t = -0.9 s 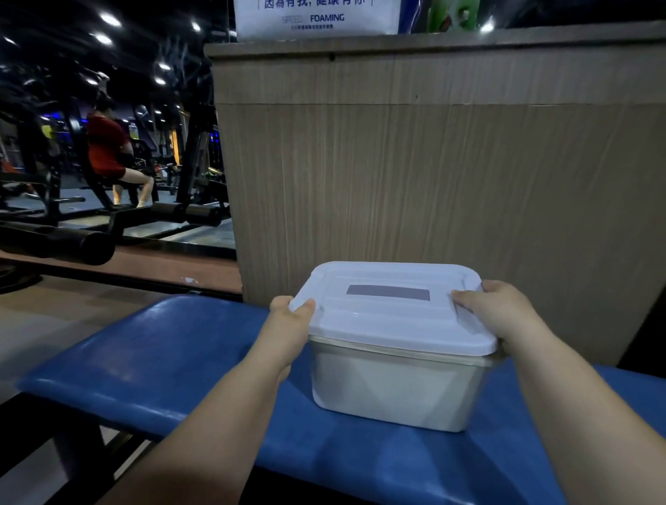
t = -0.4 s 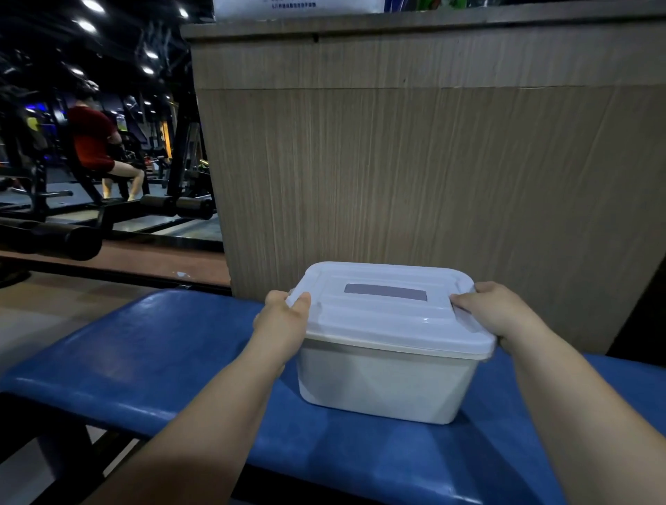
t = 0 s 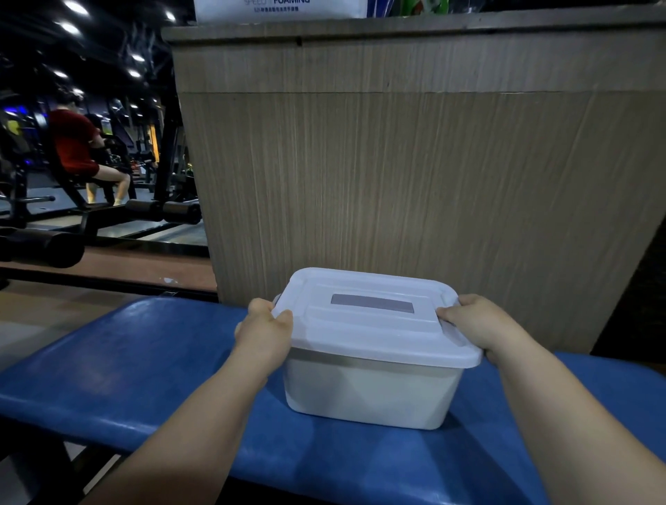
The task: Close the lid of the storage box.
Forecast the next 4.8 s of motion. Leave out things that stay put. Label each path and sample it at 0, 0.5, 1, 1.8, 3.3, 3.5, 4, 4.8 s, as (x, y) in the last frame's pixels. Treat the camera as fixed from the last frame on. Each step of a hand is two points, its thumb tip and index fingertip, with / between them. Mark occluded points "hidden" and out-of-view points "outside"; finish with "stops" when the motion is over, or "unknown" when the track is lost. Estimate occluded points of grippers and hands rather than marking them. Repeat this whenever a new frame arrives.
white plastic box lid with grey handle: (374, 312) (373, 312) (372, 310) (373, 314) (371, 316) (372, 316) (373, 316) (352, 305)
left hand: (280, 310)/(276, 312) (281, 299)/(279, 312) (292, 298)/(286, 295) (300, 312)/(301, 308) (296, 311)/(299, 299) (297, 311)/(300, 301) (297, 308)/(300, 300) (285, 298)/(284, 291)
right hand: (433, 311)/(438, 313) (435, 311)/(445, 320) (438, 309)/(444, 319) (436, 312)/(445, 325) (435, 315)/(438, 318) (435, 314)/(441, 317) (438, 318)/(440, 324) (410, 301)/(418, 303)

